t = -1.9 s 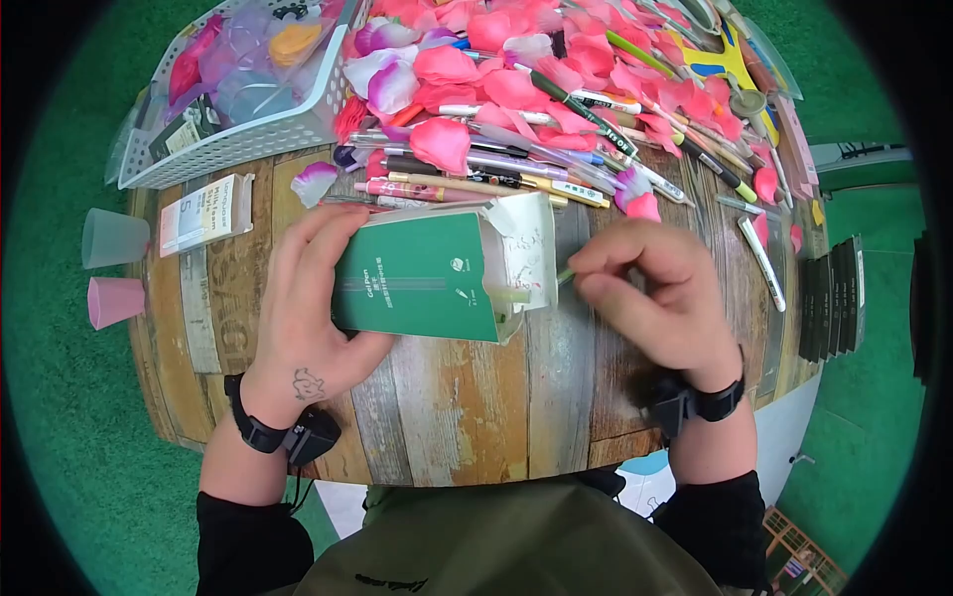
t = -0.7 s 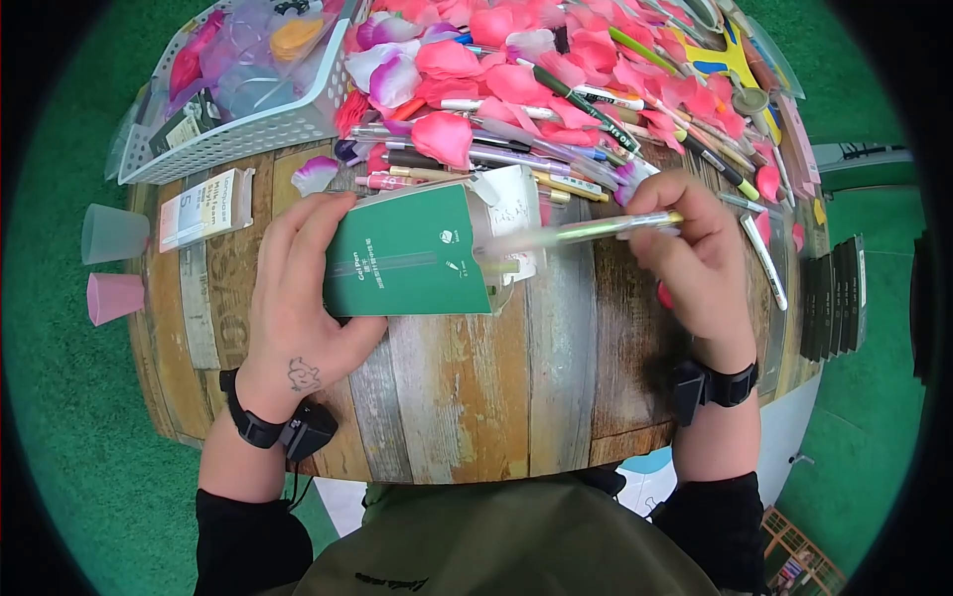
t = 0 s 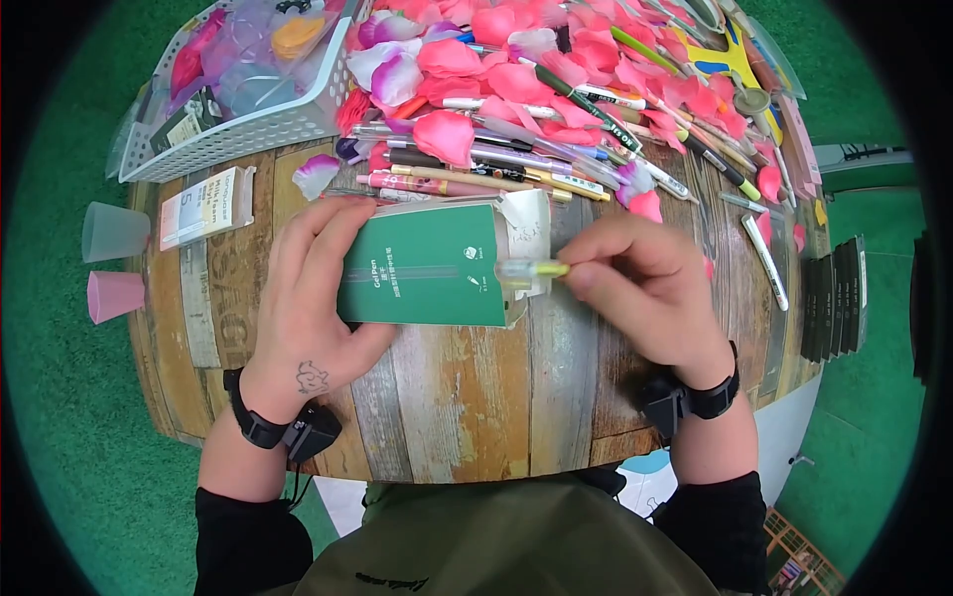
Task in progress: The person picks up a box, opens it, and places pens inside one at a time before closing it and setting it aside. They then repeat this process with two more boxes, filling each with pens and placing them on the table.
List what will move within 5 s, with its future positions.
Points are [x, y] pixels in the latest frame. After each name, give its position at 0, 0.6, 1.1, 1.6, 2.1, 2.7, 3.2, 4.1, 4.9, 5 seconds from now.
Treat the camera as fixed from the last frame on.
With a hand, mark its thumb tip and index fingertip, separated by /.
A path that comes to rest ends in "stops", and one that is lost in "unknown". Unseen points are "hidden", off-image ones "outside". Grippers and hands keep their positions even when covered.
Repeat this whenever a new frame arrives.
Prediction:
green gel pen box: [435, 262] [437, 262] [438, 260] [437, 259] [438, 256] hidden hidden [437, 262] [451, 294] [447, 293]
clear pen with yellow end: [533, 270] [514, 277] [515, 275] [515, 274] [516, 268] hidden hidden hidden hidden hidden
clear pen with purple end: [543, 148] [538, 148] [583, 181] [579, 182] [580, 182] [569, 184] [561, 189] [608, 258] [598, 284] [601, 286]
right hand: [573, 282]/[565, 261] [592, 223]/[592, 178] [603, 223]/[612, 191] [602, 219]/[610, 193] [602, 221]/[609, 195] [600, 218]/[605, 190] [596, 228]/[595, 194] [641, 259]/[638, 255] [574, 306]/[564, 271] [582, 309]/[577, 284]

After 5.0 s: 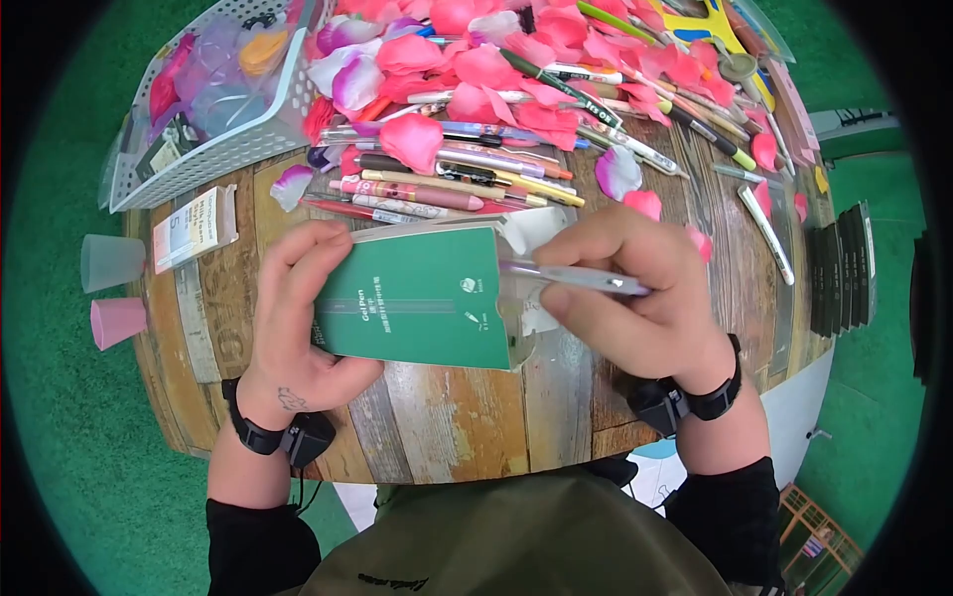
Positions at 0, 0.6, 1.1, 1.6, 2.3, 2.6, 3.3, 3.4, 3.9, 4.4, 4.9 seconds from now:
green gel pen box: [423, 294] [411, 319] [436, 284] [424, 308] [443, 275] [469, 251] [458, 238] [470, 216] [530, 182] [546, 161] [524, 172]
clear pen with purple end: [573, 276] [588, 137] [515, 150] hidden hidden hidden hidden hidden hidden hidden hidden
left hand: [368, 332]/[352, 236] [384, 350]/[308, 244] [360, 332]/[350, 237] [398, 370]/[361, 248] [276, 294]/[334, 223] [302, 308]/[325, 268] [306, 290]/[327, 272] [285, 265]/[319, 235] [267, 172]/[383, 101] [378, 249]/[359, 174] [376, 254]/[355, 240]
right hand: [559, 300]/[551, 274] [708, 174]/[667, 165] [561, 237]/[551, 165] [486, 392]/[558, 136] [592, 205]/[551, 154] [573, 212]/[543, 167] [609, 184]/[535, 177] [626, 173]/[549, 163] [664, 164]/[614, 125] [694, 138]/[604, 128] [666, 145]/[579, 142]

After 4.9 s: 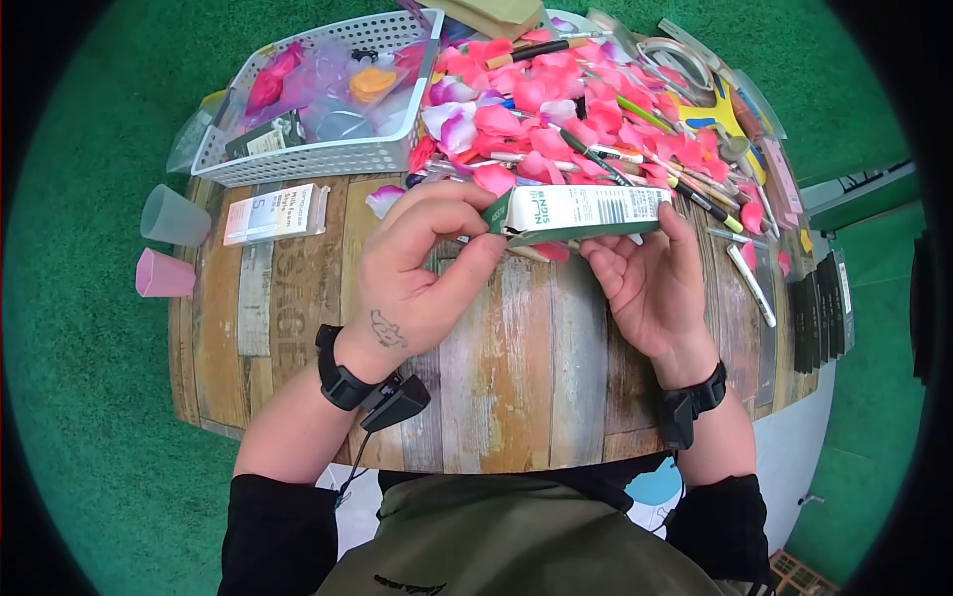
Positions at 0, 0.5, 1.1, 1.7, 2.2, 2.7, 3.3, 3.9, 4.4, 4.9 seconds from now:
green gel pen box: [581, 212] [576, 211] [587, 195] [606, 196] [554, 286] [540, 354] [502, 292] [422, 266] [419, 253] [422, 239]
clear pen with yellow end: hidden hidden hidden hidden hidden [520, 389] [548, 361] [433, 314] [436, 296] [453, 278]
clear pen with purple end: hidden hidden hidden [592, 248] [592, 248] [592, 248] [592, 248] [592, 248] [604, 179] [548, 265]
left hand: [488, 245]/[481, 230] [482, 240]/[469, 210] [489, 241]/[488, 203] [446, 213]/[459, 196] [470, 199]/[513, 199] [516, 362]/[499, 232] [446, 293]/[442, 202] [396, 264]/[373, 191] [406, 272]/[369, 192] [404, 272]/[371, 195]
right hand: [667, 204]/[611, 201] [665, 206]/[606, 201] [677, 211]/[624, 197] [698, 207]/[629, 192] [565, 355]/[622, 256] [539, 419]/[564, 354] [550, 385]/[568, 332] [578, 326]/[589, 247] [638, 240]/[640, 241] [602, 291]/[598, 273]

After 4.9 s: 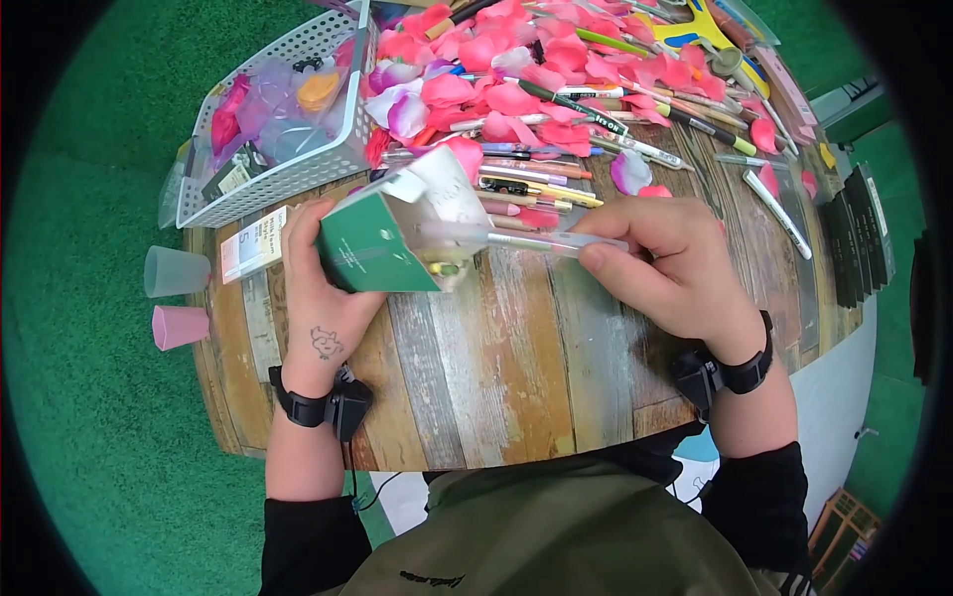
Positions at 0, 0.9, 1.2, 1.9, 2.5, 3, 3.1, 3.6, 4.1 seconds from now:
green gel pen box: [395, 235] [419, 252] [425, 255] [427, 256] [426, 255] [408, 235] [409, 235] [419, 241] [422, 235]
clear pen with yellow end: [436, 268] [454, 297] [460, 299] [465, 298] [465, 295] [447, 270] [447, 270] [465, 273] [471, 262]
clear pen with purple end: [521, 238] [450, 261] [457, 264] [463, 263] [463, 261] [442, 239] [442, 237] [460, 245] [469, 239]
white pen with beige end: hidden hidden hidden [484, 196] [501, 187] [496, 208] [498, 206] [502, 224] [505, 234]
pink fabric petal: [538, 219] hidden hidden [555, 213] [596, 218] [600, 218] [603, 215] [591, 224] [578, 249]
left hand: [386, 273]/[330, 206] [408, 280]/[351, 208] [410, 281]/[358, 209] [413, 282]/[359, 209] [411, 282]/[359, 206] [400, 275]/[345, 205] [400, 276]/[347, 204] [402, 279]/[354, 202] [404, 278]/[361, 200]
right hand: [587, 258]/[581, 236] [535, 272]/[526, 236] [538, 260]/[535, 235] [549, 222]/[557, 204] [589, 217]/[574, 203] [582, 229]/[575, 214] [582, 223]/[577, 210] [569, 237]/[566, 224] [554, 269]/[550, 251]

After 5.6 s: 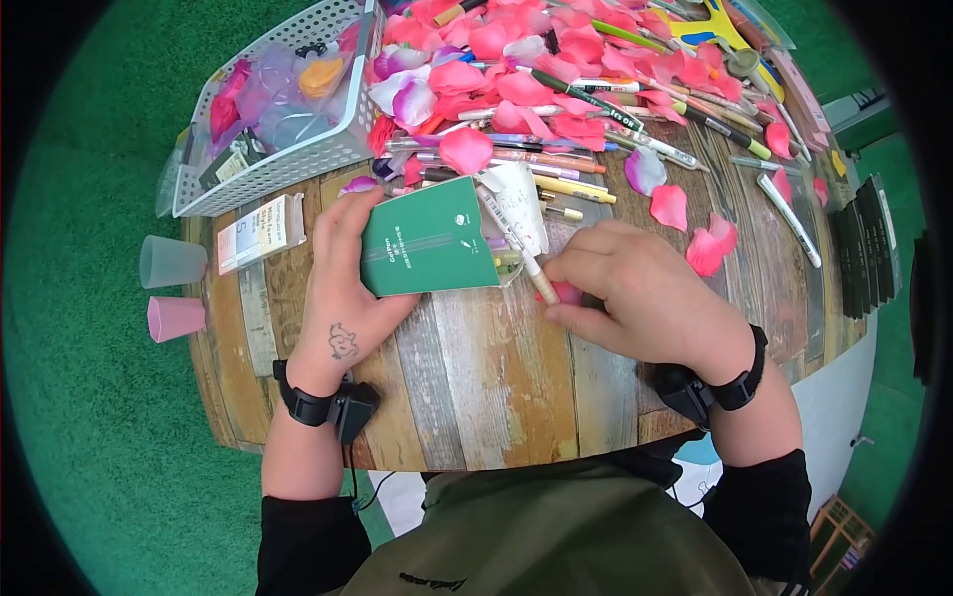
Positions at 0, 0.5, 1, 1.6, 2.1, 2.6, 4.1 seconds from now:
green gel pen box: [441, 234] [440, 232] [441, 234] [441, 235] [380, 184] [397, 245] [422, 242]
clear pen with yellow end: hidden hidden hidden hidden [380, 205] [403, 310] [463, 287]
clear pen with purple end: hidden [497, 243] [495, 243] [496, 244] [396, 187] [402, 265] [452, 251]
white pen with beige end: [521, 250] [526, 258] [534, 271] [534, 271] [534, 271] [525, 264] [558, 240]
pink fabric petal: [561, 295] [563, 301] [562, 306] [563, 305] [557, 295] [567, 298] [589, 261]
left hand: [411, 280]/[377, 190] [411, 278]/[377, 189] [409, 279]/[379, 189] [410, 279]/[378, 189] [407, 263]/[334, 186] [411, 281]/[323, 199] [415, 278]/[341, 195]
right hand: [561, 313]/[563, 291] [568, 320]/[564, 294] [574, 318]/[564, 293] [573, 315]/[565, 291] [570, 296]/[569, 285] [557, 309]/[570, 288] [613, 257]/[605, 218]

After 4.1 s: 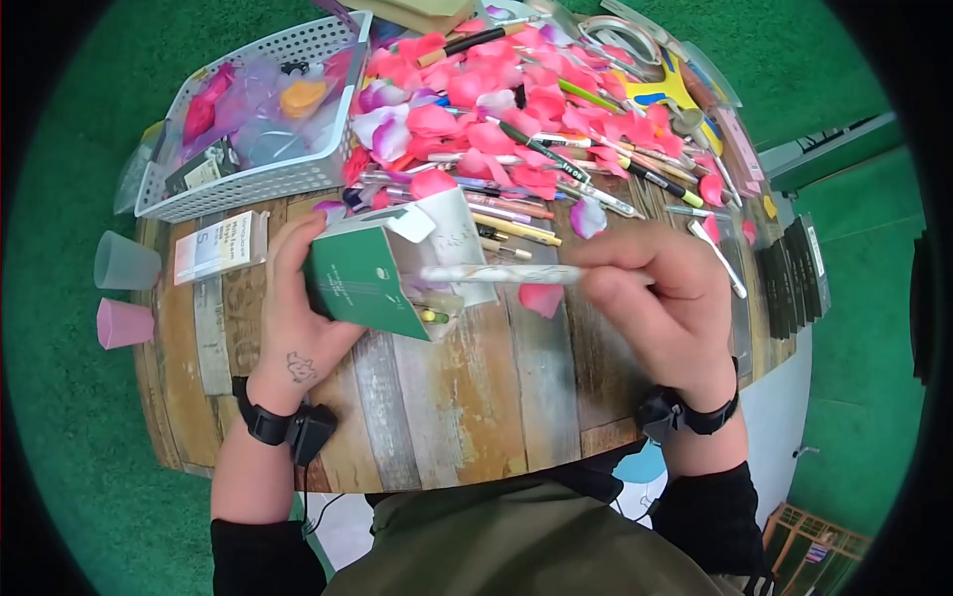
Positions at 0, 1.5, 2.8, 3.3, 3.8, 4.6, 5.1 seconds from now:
green gel pen box: [390, 271] [339, 209] [372, 251] [382, 267] [392, 284] [403, 303] [389, 308]
clear pen with yellow end: [426, 314] [359, 227] hidden hidden hidden hidden hidden
clear pen with purple end: [417, 282] hidden [412, 244] [432, 261] [447, 281] [463, 324] [467, 328]
white pen with beige end: [529, 274] hidden [429, 262] [448, 280] [460, 298] [474, 344] [478, 346]
long beige pen: [514, 229] [388, 191] [400, 210] [427, 245] [445, 248] hidden hidden
pink patterned pen: [441, 246] [441, 246] [626, 113] [512, 223] [526, 239] [486, 292] hidden
left hand: [378, 305]/[322, 219] [354, 275]/[291, 200] [364, 291]/[314, 211] [365, 296]/[319, 213] [366, 303]/[331, 220] [379, 318]/[350, 235] [379, 318]/[352, 236]
right hand: [574, 288]/[568, 259] [518, 196]/[512, 179] [658, 216]/[640, 190] [580, 270]/[586, 236] [571, 271]/[578, 237] [490, 330]/[498, 291] [471, 300]/[466, 288]

